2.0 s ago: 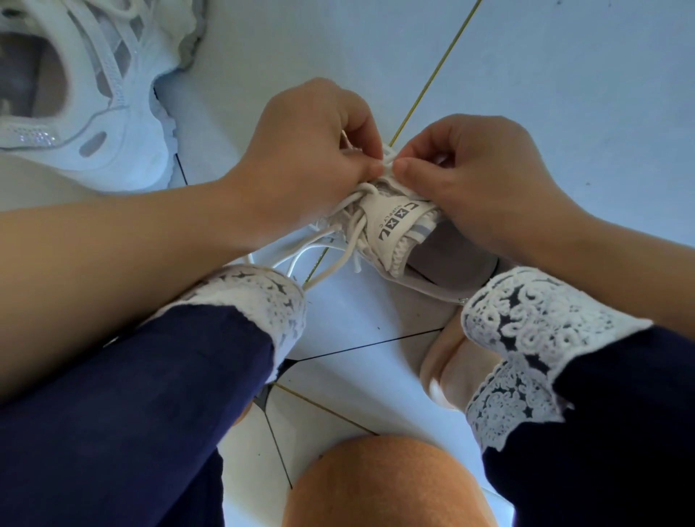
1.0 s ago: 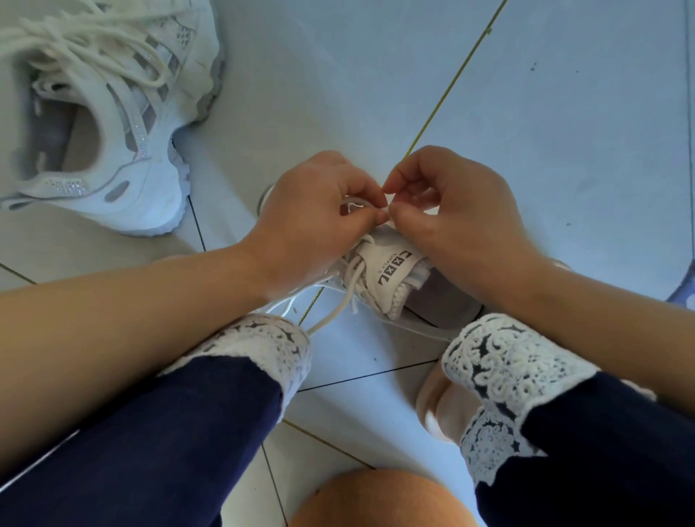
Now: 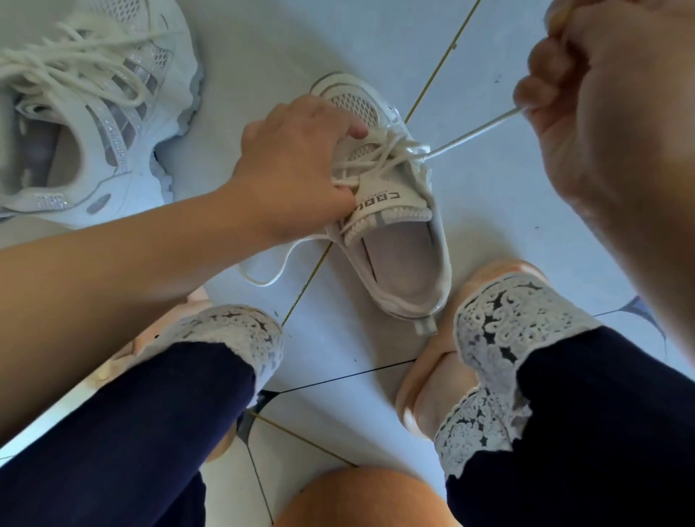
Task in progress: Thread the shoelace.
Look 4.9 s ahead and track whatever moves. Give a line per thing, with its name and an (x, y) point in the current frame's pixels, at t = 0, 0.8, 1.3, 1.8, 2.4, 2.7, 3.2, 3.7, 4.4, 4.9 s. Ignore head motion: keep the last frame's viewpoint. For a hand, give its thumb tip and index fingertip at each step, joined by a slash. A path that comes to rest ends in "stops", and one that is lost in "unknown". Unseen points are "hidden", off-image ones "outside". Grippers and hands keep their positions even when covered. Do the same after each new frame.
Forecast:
small white sneaker with lettered tongue: (380, 198) (327, 204) (325, 202) (326, 205) (318, 207) (312, 208) (311, 208) (308, 208) stops
white shoelace: (389, 155) (341, 169) (335, 167) (343, 168) (333, 173) (377, 177) (337, 168) (288, 182) (280, 189) (279, 192)
left hand: (356, 187)/(365, 120) (296, 179)/(293, 114) (295, 181)/(286, 108) (296, 179)/(275, 126) (285, 202)/(282, 190) (280, 206)/(273, 202) (274, 202)/(269, 187) (280, 199)/(275, 186) (276, 207)/(258, 192) (276, 203)/(259, 197)
right hand: (545, 58)/(563, 28) (459, 121)/(454, 111) (385, 184)/(389, 195) (534, 119)/(538, 123) (404, 133)/(355, 99) (344, 153)/(305, 117) (319, 150)/(281, 135) (281, 173)/(270, 171) stops

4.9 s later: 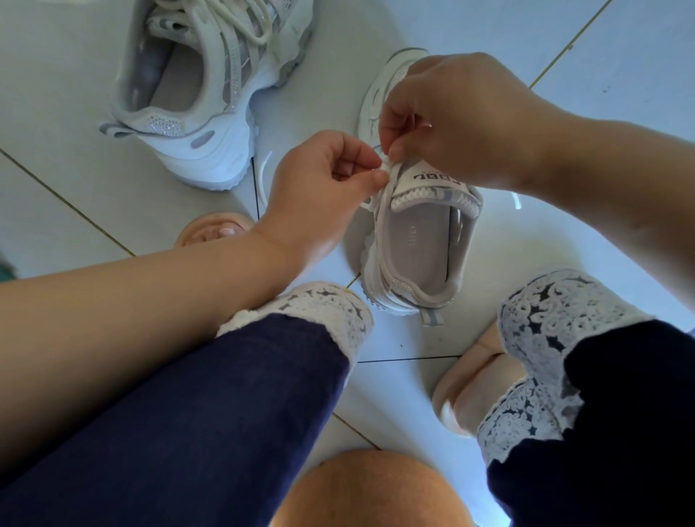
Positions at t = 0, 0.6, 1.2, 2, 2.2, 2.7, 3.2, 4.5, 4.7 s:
small white sneaker with lettered tongue: (418, 185) (420, 184) (415, 189) (404, 213) (402, 222) (400, 225) (397, 217) (433, 181) (440, 187)
white shoelace: (389, 161) (390, 163) (379, 176) (358, 202) (355, 199) (359, 182) (369, 201) (453, 144) (464, 150)
left hand: (387, 172)/(379, 161) (386, 175)/(384, 162) (381, 186)/(374, 191) (348, 180)/(344, 189) (353, 179)/(352, 180) (314, 92)/(318, 98) (316, 260)/(317, 271) (425, 142)/(393, 173) (452, 124)/(436, 90)
right hand: (393, 143)/(382, 142) (394, 150)/(388, 151) (377, 163)/(358, 151) (357, 188)/(354, 176) (348, 199)/(348, 181) (376, 185)/(368, 167) (391, 173)/(371, 159) (557, 10)/(520, 9) (565, 36)/(535, 40)

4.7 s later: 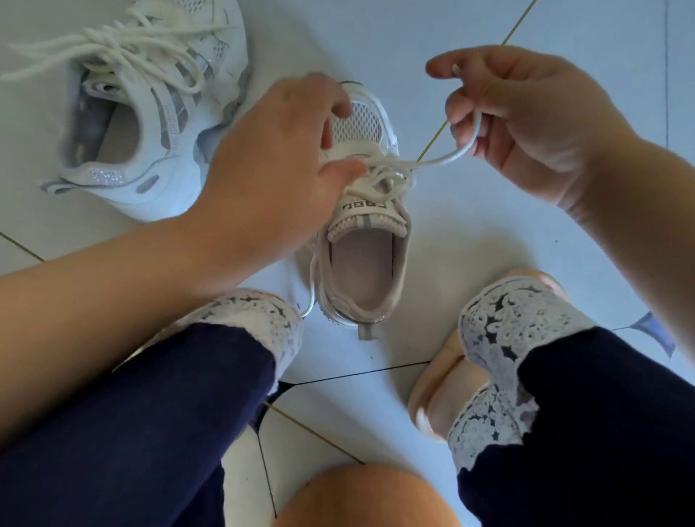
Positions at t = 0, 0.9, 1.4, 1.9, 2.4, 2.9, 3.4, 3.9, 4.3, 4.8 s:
small white sneaker with lettered tongue: (366, 209) (380, 212) (368, 185) (379, 175) (381, 178) (380, 190) (375, 200) (368, 204) (362, 184) (365, 236)
white shoelace: (389, 172) (386, 165) (368, 133) (375, 126) (377, 135) (376, 140) (380, 151) (349, 117) (388, 151) (384, 209)
left hand: (365, 152)/(349, 123) (396, 208)/(395, 198) (403, 176)/(396, 159) (391, 175)/(403, 147) (385, 164)/(386, 133) (384, 167)/(383, 149) (384, 175)/(379, 139) (383, 186)/(370, 137) (378, 190)/(367, 148) (357, 222)/(339, 191)
right hand: (457, 66)/(429, 72) (409, 191)/(411, 181) (387, 180)/(390, 174) (390, 156)/(395, 152) (384, 157)/(388, 151) (383, 164)/(385, 153) (384, 159)/(384, 142) (388, 169)/(354, 155) (406, 198)/(406, 202) (346, 313)/(345, 333)

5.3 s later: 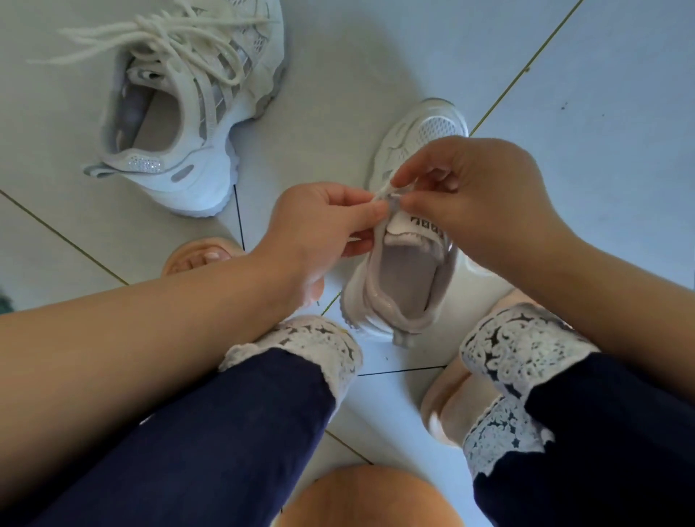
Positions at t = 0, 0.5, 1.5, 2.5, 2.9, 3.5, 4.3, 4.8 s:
small white sneaker with lettered tongue: (407, 226) (402, 228) (410, 213) (427, 218) (427, 218) (427, 218) (427, 218) (445, 239)
white shoelace: (388, 191) (388, 193) (370, 202) (362, 267) (400, 209) (427, 210) (486, 187) (471, 187)
left hand: (387, 208)/(385, 209) (378, 203)/(389, 203) (291, 155)/(295, 150) (355, 208)/(375, 240) (371, 124)/(391, 132) (406, 147)/(399, 153) (487, 197)/(478, 201) (480, 222)/(481, 216)
right hand: (391, 196)/(389, 187) (385, 205)/(394, 191) (379, 219)/(385, 188) (363, 203)/(371, 214) (379, 295)/(365, 287) (488, 308)/(462, 276) (454, 237)/(483, 216) (479, 223)/(481, 219)

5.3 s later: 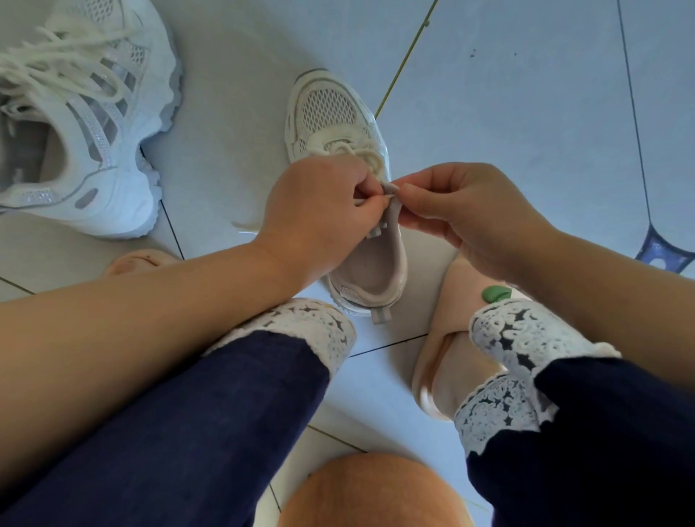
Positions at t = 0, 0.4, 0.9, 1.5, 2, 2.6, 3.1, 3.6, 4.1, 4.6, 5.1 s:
small white sneaker with lettered tongue: (369, 206) (373, 207) (375, 207) (366, 207) (365, 206) (345, 199) stops
white shoelace: (364, 158) (365, 158) (357, 151) (382, 196) (416, 197) (353, 176) stops
left hand: (391, 187)/(380, 189) (393, 196)/(383, 191) (393, 195)/(384, 198) (390, 204)/(394, 185) (394, 217)/(381, 192) (341, 158)/(339, 138) (306, 197)/(329, 202) (341, 172)/(344, 171) (325, 170)/(326, 170) (308, 160)/(299, 164) (312, 150)/(323, 156)
right hand: (392, 194)/(389, 194) (395, 209)/(391, 200) (393, 211)/(394, 201) (391, 211)/(400, 202) (559, 118)/(590, 99) (362, 144)/(363, 140) (393, 159)/(388, 160) (385, 168)/(366, 140) (407, 152)/(397, 129) (408, 135)/(387, 112) (396, 146)/(380, 117)

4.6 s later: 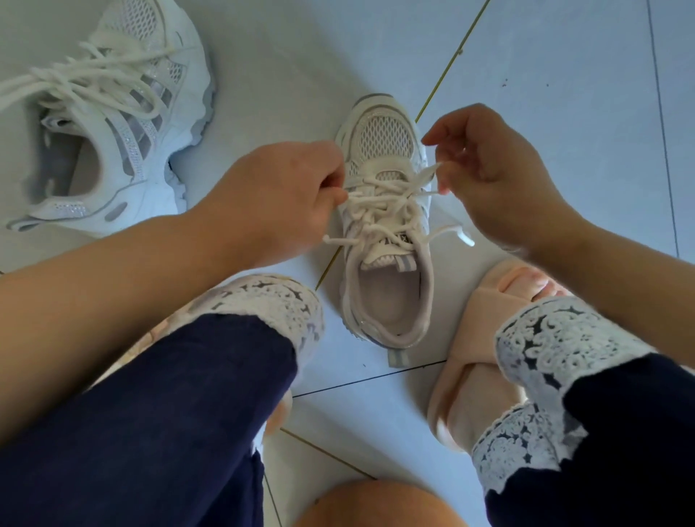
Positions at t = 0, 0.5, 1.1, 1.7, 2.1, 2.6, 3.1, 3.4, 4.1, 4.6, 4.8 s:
small white sneaker with lettered tongue: (386, 230) (386, 230) (386, 230) (385, 222) (383, 231) (362, 232) (358, 232) (357, 232) (375, 241) stops
white shoelace: (388, 203) (388, 205) (383, 198) (380, 192) (372, 199) (356, 206) (354, 205) (362, 200) (375, 207) (370, 209) (381, 204)
left hand: (344, 186)/(335, 190) (346, 176)/(358, 183) (341, 169)/(333, 144) (353, 191)/(356, 192) (342, 191)/(340, 212) (326, 190)/(333, 196) (333, 172)/(339, 179) (337, 185)/(343, 187) (350, 170)/(361, 176) (364, 196)/(360, 181) (379, 235)/(376, 198)
right hand: (444, 165)/(427, 143) (431, 175)/(419, 148) (421, 164)/(411, 136) (398, 201)/(412, 207) (420, 193)/(434, 191) (373, 208)/(375, 201) (370, 210)/(363, 199) (388, 212)/(381, 204) (403, 204)/(405, 194) (372, 226)/(375, 213) (391, 220)/(397, 203)

